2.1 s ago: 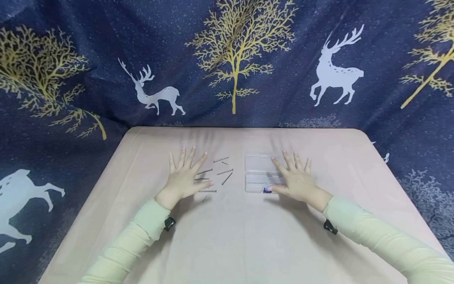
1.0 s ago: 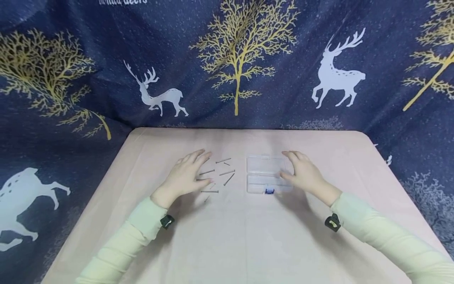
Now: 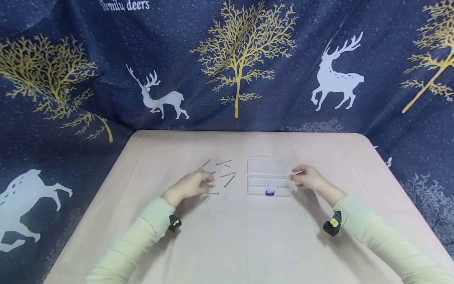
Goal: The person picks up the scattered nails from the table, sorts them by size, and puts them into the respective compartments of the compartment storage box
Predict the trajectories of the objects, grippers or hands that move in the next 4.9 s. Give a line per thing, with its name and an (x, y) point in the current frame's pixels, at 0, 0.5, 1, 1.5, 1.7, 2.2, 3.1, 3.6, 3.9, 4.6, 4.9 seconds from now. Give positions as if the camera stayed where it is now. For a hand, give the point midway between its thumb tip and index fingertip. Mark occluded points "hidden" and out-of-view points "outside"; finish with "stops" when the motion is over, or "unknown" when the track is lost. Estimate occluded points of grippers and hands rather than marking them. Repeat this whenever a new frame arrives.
long metal nail: (211, 193) (212, 193) (214, 195) (214, 196) (214, 196) (220, 188) (230, 176) (244, 173) (249, 172) (259, 176) (264, 177)
left hand: (211, 187) (212, 196) (210, 197) (209, 197) (209, 196) (217, 190) (232, 180) (242, 173) (242, 167) (254, 167) (255, 164)

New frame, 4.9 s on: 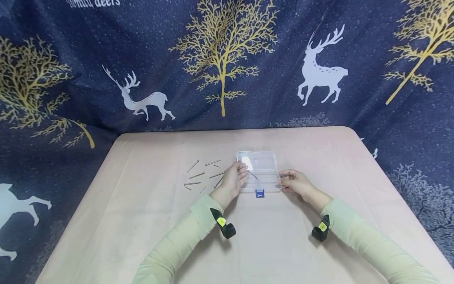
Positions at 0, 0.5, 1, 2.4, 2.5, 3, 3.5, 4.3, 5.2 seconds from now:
long metal nail: (216, 175) (216, 175) (216, 175) (216, 175) (219, 175) (219, 175) (220, 171) (234, 165) (240, 169)
left hand: (242, 163) (234, 164) (214, 156) (215, 177) (215, 176) (214, 174) (215, 168) (227, 165) (238, 167)

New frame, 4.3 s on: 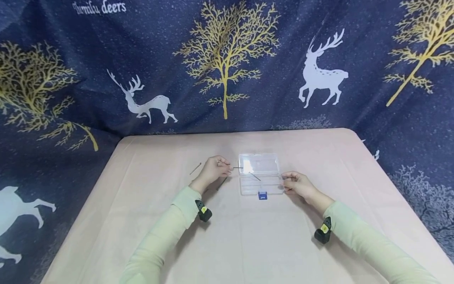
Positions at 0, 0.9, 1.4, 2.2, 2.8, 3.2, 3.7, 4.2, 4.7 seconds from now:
long metal nail: (236, 167) (243, 171) (251, 174) (253, 179) stops
left hand: (229, 167) (241, 169) (247, 172) (245, 171) (233, 173) (225, 181) (220, 187) (218, 190) (216, 190)

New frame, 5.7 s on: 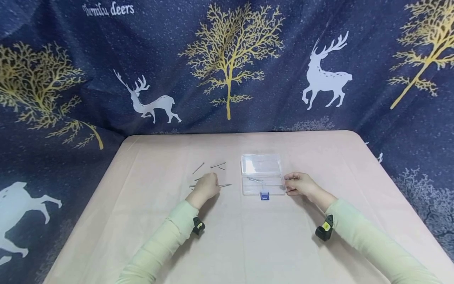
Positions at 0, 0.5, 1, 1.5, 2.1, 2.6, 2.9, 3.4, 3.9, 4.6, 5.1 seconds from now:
long metal nail: (224, 185) (223, 185) (224, 180) (231, 176) (243, 174) (254, 174) (256, 176) (255, 180) stops
left hand: (216, 189) (216, 186) (218, 177) (223, 174) (236, 173) (246, 172) (250, 172) (249, 171) (240, 163) (221, 159) (214, 163)

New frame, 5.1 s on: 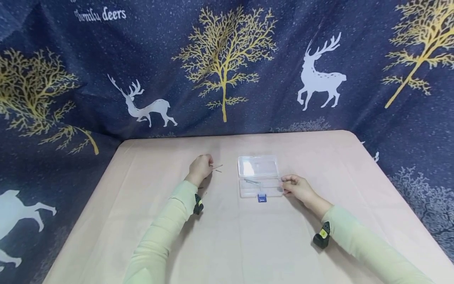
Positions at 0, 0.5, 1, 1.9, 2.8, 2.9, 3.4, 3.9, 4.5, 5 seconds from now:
long metal nail: (216, 167) (216, 166) (214, 166) (214, 167) (224, 167) (227, 167) (236, 170) (248, 176) (257, 188) (257, 188)
left hand: (210, 166) (209, 170) (208, 170) (210, 169) (216, 168) (219, 168) (229, 169) (240, 174) (246, 176) (251, 184)

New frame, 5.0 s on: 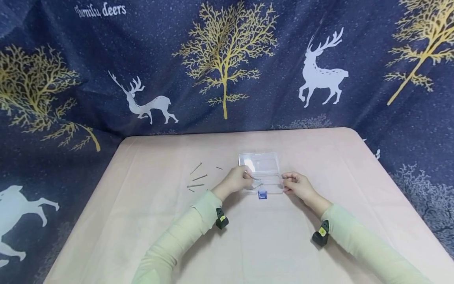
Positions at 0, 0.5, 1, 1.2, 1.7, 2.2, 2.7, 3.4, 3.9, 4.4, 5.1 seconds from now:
long metal nail: (257, 185) (258, 185) (259, 185) (258, 184) (253, 179) stops
left hand: (252, 181) (259, 184) (261, 184) (259, 179) (252, 169) (247, 169) (244, 166) (221, 155) (205, 160) (205, 175) (204, 177)

